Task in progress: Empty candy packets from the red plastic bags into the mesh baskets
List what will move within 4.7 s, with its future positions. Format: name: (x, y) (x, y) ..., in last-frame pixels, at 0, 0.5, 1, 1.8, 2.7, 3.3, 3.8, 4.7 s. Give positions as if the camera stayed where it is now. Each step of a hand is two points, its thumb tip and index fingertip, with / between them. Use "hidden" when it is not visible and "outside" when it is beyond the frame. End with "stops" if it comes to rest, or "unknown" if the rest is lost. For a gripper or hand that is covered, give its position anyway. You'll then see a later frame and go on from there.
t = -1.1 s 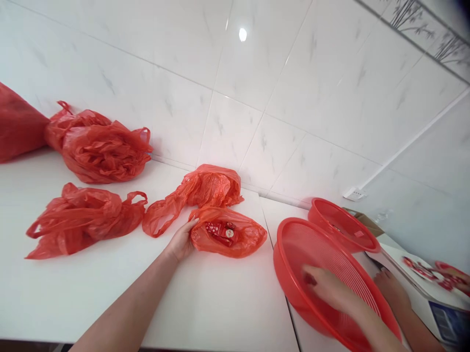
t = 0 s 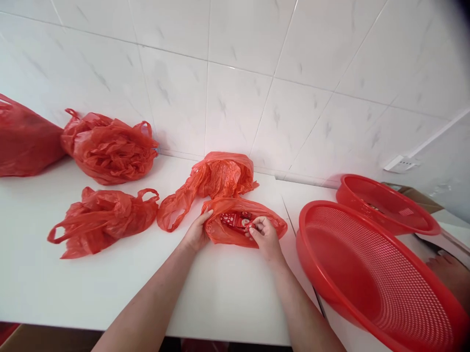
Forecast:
red plastic bag: (242, 222) (242, 223) (242, 224) (240, 224) (243, 230) (238, 232) (249, 238) (227, 247)
handful of red candy packets: (235, 221) (235, 221) (235, 221) (235, 221) (235, 221) (237, 228) (233, 235) (226, 250)
small wrapped candy: (251, 226) (234, 229) (234, 229) (234, 229) (234, 229) hidden hidden hidden
left hand: (213, 212)/(219, 207) (214, 212)/(219, 206) (213, 212)/(218, 208) (213, 212)/(217, 207) (209, 220)/(212, 209) (203, 214)/(200, 196) (187, 190)/(179, 173) (210, 262)/(206, 232)
right hand: (250, 227)/(254, 226) (252, 227)/(251, 221) (251, 231)/(250, 221) (271, 224)/(271, 214) (277, 235)/(279, 222) (275, 236)/(274, 226) (340, 230)/(340, 223) (257, 269)/(266, 225)

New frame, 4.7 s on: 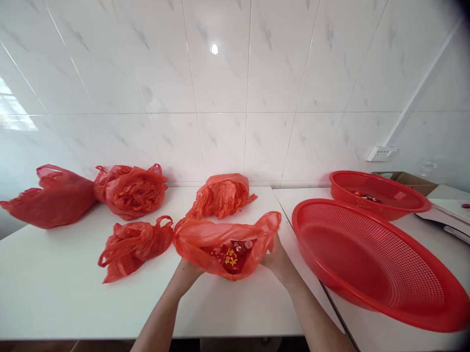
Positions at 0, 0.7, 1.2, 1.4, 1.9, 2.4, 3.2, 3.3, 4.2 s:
red plastic bag: (229, 246) (244, 269) (243, 279) (243, 280) (255, 285) (253, 289) (260, 292) (259, 292) (252, 270)
left hand: (218, 261)/(213, 240) (211, 247)/(221, 246) (228, 251)/(227, 248) (237, 254)/(232, 249) (248, 266)/(246, 241) (245, 258)/(245, 261) (253, 278)/(249, 276) (253, 280)/(248, 277) (208, 265)/(202, 271)
right hand: (252, 256)/(257, 225) (281, 236)/(286, 249) (247, 272)/(251, 238) (241, 274)/(246, 238) (251, 254)/(255, 260) (261, 255)/(254, 257) (262, 265)/(256, 258) (263, 264)/(257, 259) (291, 251)/(291, 244)

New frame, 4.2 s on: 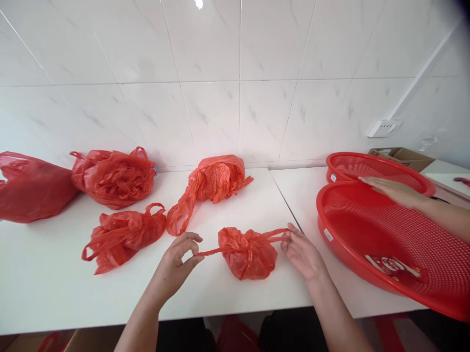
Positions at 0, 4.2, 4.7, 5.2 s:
red plastic bag: (181, 214) (181, 214) (188, 203) (181, 228)
left hand: (203, 252)/(196, 259) (33, 301)/outside (193, 222)/(183, 207) (175, 230)/(179, 229)

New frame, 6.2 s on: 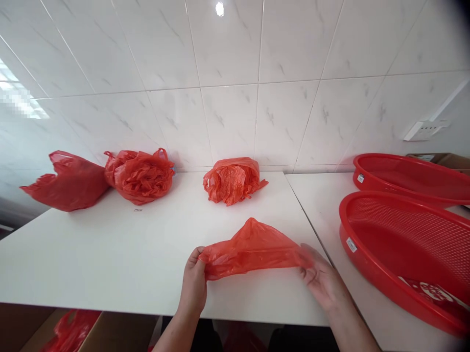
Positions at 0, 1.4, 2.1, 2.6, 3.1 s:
red plastic bag: (251, 250) (258, 262) (271, 259) (269, 248) (266, 233)
right hand: (307, 249)/(304, 246) (273, 283)/(264, 257) (276, 245)/(269, 238) (281, 235)/(273, 226) (296, 217)/(288, 214)

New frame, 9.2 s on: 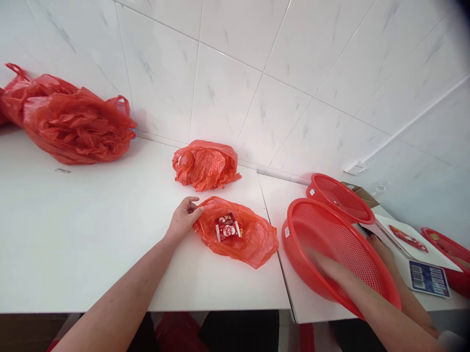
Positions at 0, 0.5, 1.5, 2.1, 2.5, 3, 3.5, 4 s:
red plastic bag: (236, 232) (236, 232) (234, 230) (225, 217) (223, 216) (220, 215) (225, 212) (225, 211)
red and white candy packets: (228, 229) (228, 229) (228, 229) (228, 229) (228, 229) (218, 217) (223, 216) (221, 213)
left hand: (203, 208)/(200, 201) (203, 207)/(200, 201) (202, 207)/(199, 201) (190, 200)/(189, 195) (191, 199)/(190, 192) (184, 196)/(182, 190) (185, 196)/(185, 186) (195, 201)/(190, 195)

